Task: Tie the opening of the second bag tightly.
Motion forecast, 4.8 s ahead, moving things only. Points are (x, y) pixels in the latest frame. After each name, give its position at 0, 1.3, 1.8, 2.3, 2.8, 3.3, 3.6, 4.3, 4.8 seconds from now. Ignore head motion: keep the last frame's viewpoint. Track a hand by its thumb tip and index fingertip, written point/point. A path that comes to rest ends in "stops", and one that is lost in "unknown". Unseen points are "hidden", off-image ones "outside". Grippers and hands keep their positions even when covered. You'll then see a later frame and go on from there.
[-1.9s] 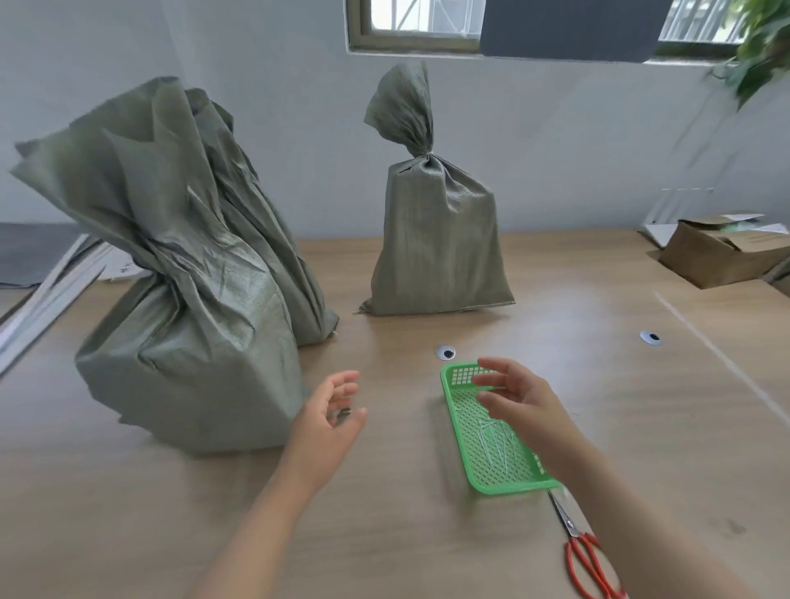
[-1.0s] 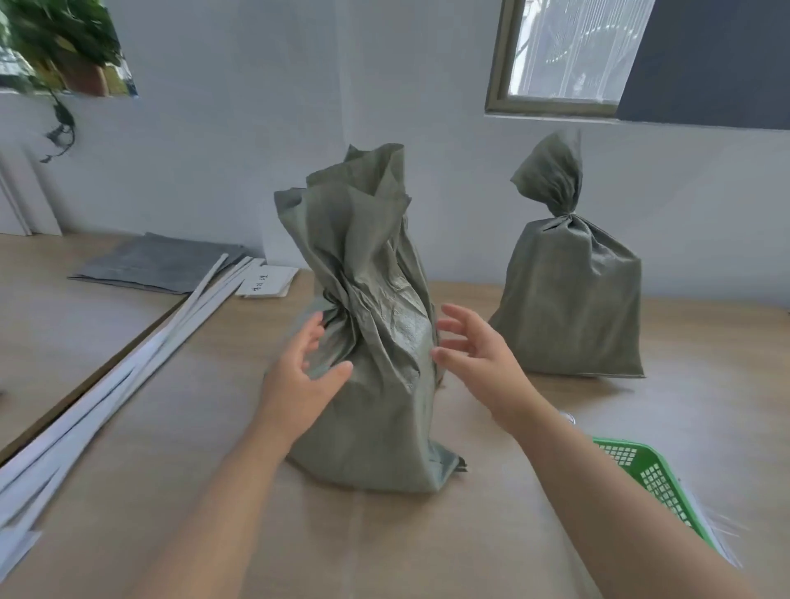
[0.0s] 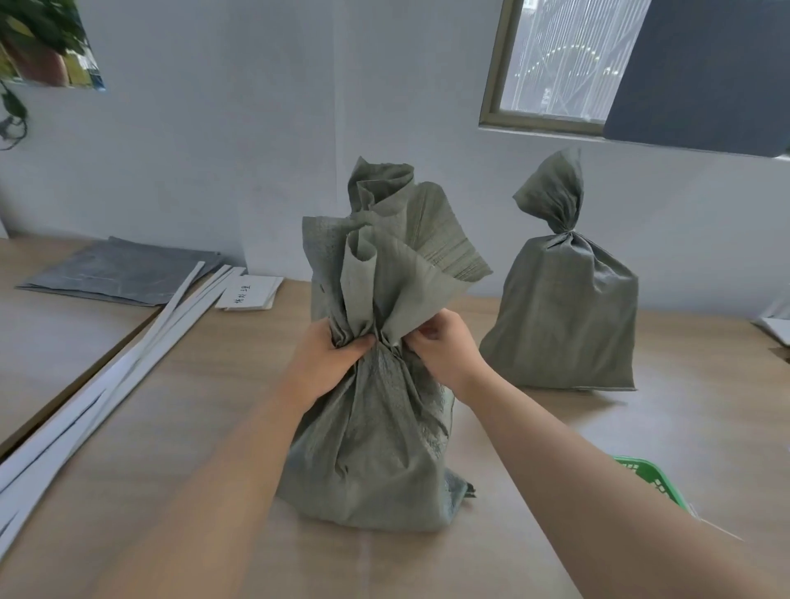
grey-green woven sack: (377, 377) (613, 528) (633, 579) (641, 593) (621, 566) (627, 548) (626, 538) (588, 529) (608, 538)
white zip tie: hidden hidden hidden hidden hidden hidden hidden (704, 539) (767, 484)
left hand: (374, 334)/(375, 324) (610, 415)/(592, 379) (723, 573)/(648, 471) (695, 516)/(668, 460) (652, 459)/(639, 457) (647, 443)/(651, 429) (654, 442)/(641, 434) (614, 432)/(593, 421) (639, 436)/(618, 444)
right hand: (407, 333)/(406, 333) (665, 477)/(644, 438) (652, 506)/(648, 456) (678, 531)/(645, 494) (748, 513)/(729, 485) (762, 574)/(745, 558) (721, 579)/(715, 565) (711, 537)/(695, 534) (754, 482)/(742, 483)

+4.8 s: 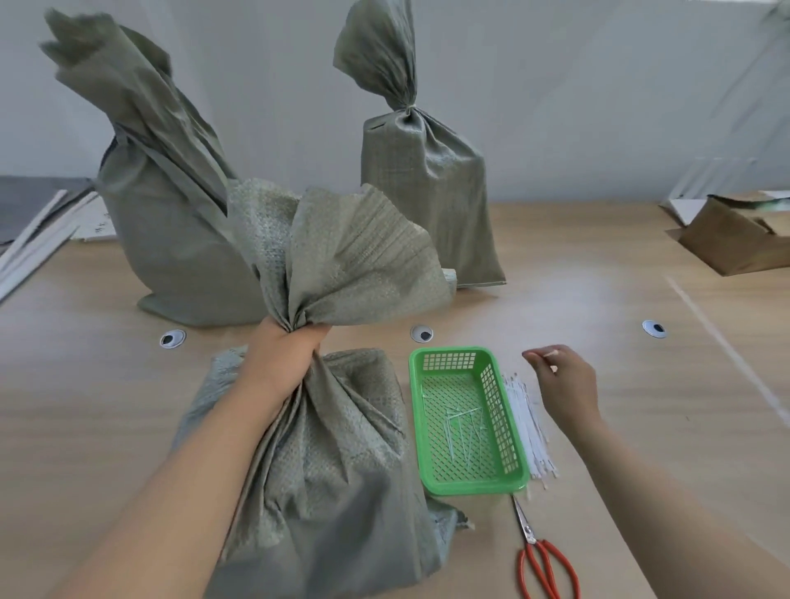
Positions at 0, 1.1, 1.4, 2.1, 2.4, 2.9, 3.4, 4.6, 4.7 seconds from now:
grey-green woven sack: (323, 420) (302, 433) (298, 429) (295, 432) (295, 431) (299, 422) (294, 417) (285, 423) (284, 422)
white zip tie: (543, 356) (382, 331) (368, 327) (323, 359) (329, 358) hidden hidden (323, 370) (318, 365)
left hand: (334, 318)/(326, 329) (327, 326)/(318, 329) (318, 327)/(323, 306) (307, 324)/(319, 326) (309, 335)/(326, 321) (314, 327)/(321, 322) (328, 333)/(323, 320) (321, 366)/(308, 351) (308, 357)/(304, 348)
right hand: (531, 355)/(525, 357) (395, 321)/(390, 326) (381, 329)/(375, 325) (308, 340)/(308, 346) (315, 334)/(314, 348) (335, 334)/(339, 345) (332, 333)/(336, 352) (300, 320)/(328, 352) (304, 321)/(323, 349)

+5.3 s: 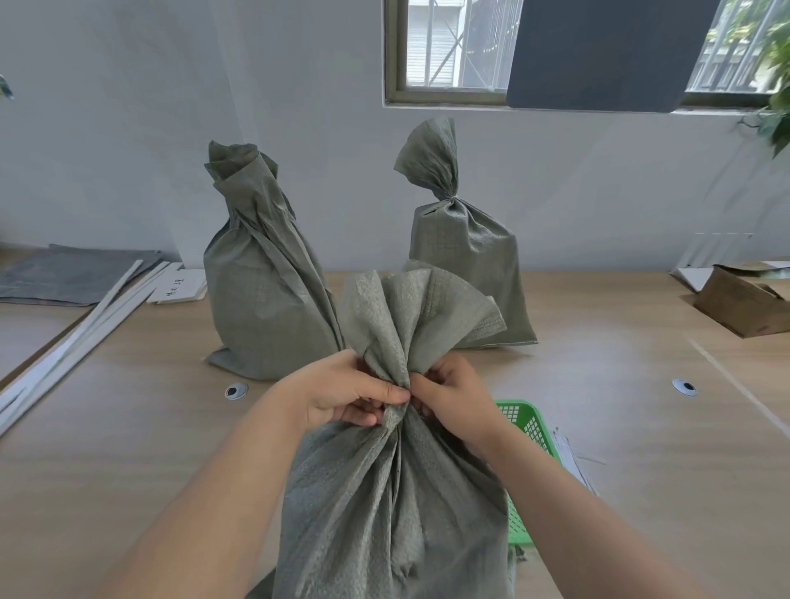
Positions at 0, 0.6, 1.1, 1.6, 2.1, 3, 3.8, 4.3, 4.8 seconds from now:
white zip tie: hidden hidden hidden (389, 399) (399, 398) (412, 383) stops
left hand: (406, 403)/(404, 397) (389, 402)/(401, 397) (386, 394)/(399, 389) (401, 389)/(389, 390) (400, 393)/(409, 386) (409, 384)/(412, 372) (406, 395)/(405, 380) (408, 393)/(406, 382) (412, 395)/(406, 383)
right hand: (405, 378)/(410, 396) (364, 421)/(400, 412) (382, 397)/(398, 408) (404, 392)/(426, 410) (417, 392)/(439, 411) (423, 393)/(415, 386) (419, 386)/(415, 385) stops

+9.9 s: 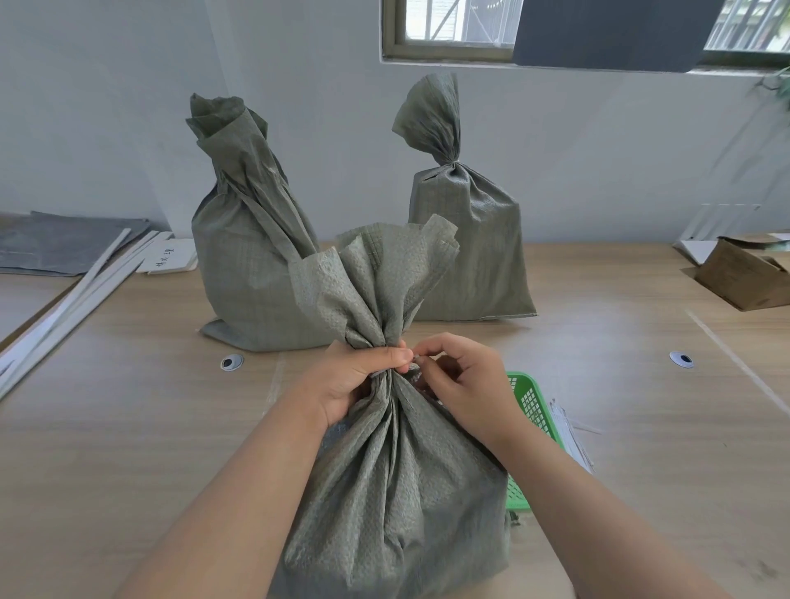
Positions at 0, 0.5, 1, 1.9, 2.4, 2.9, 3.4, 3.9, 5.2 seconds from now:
white zip tie: (411, 361) (412, 369) (415, 371) (417, 378) (412, 372) (402, 372) (412, 371) (397, 375) (420, 375)
left hand: (411, 360)/(407, 354) (410, 372)/(406, 360) (417, 366)/(409, 366) (412, 383)/(413, 377) (401, 383)/(399, 377) (406, 388)/(407, 376) (404, 376)/(403, 374) (394, 386)/(399, 374) (416, 375)/(421, 363)
right hand: (424, 360)/(415, 359) (426, 366)/(414, 366) (423, 367)/(419, 369) (426, 374)/(425, 384) (432, 371)/(425, 370) (410, 377)/(417, 388) (432, 369)/(444, 385) (404, 376)/(425, 382) (430, 370)/(455, 381)

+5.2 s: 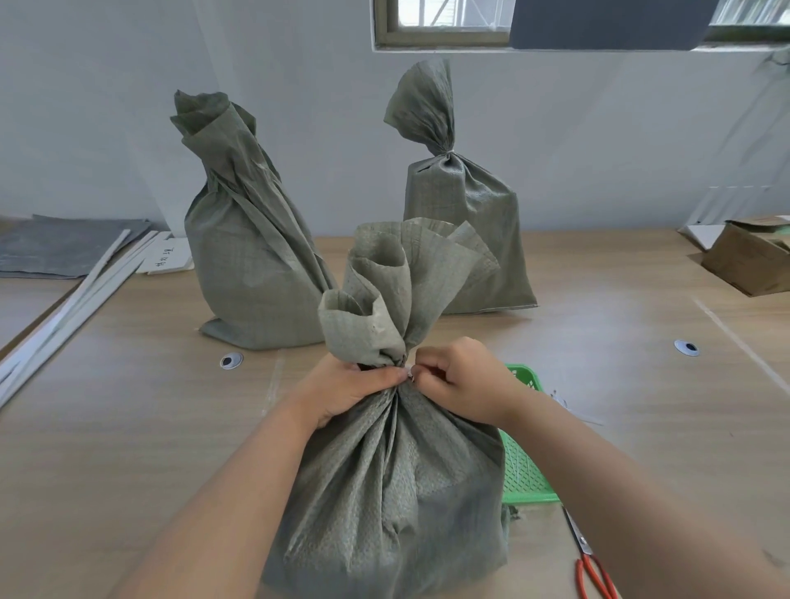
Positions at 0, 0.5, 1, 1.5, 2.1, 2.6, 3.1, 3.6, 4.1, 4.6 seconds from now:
grey-green woven sack: (393, 426) (399, 425) (397, 419) (395, 416) (391, 423) (386, 429) (382, 428) (386, 433) (410, 425) (417, 426)
white zip tie: (409, 372) (423, 362) (421, 362) (420, 362) (420, 356) (408, 350) (405, 349) (411, 356) (441, 355) (445, 360)
red-handled scissors: (588, 559) (588, 559) (590, 560) (589, 558) (641, 518) (525, 454) (444, 462) (430, 457) (476, 468) (494, 467)
left hand: (405, 372)/(409, 360) (409, 364)/(410, 358) (404, 365)/(405, 359) (402, 366)/(405, 360) (403, 362)/(403, 361) (401, 352)/(396, 352) (390, 347)/(382, 335) (395, 354)/(386, 340) (428, 351)/(419, 335) (440, 354)/(434, 336)
right hand: (419, 367)/(444, 378) (523, 382)/(522, 380) (582, 564)/(592, 564) (587, 559)/(601, 570) (628, 511)/(637, 507) (495, 399)/(505, 400) (420, 382)/(437, 425) (408, 393)/(416, 402) (436, 400)/(447, 413) (446, 401)/(458, 415)

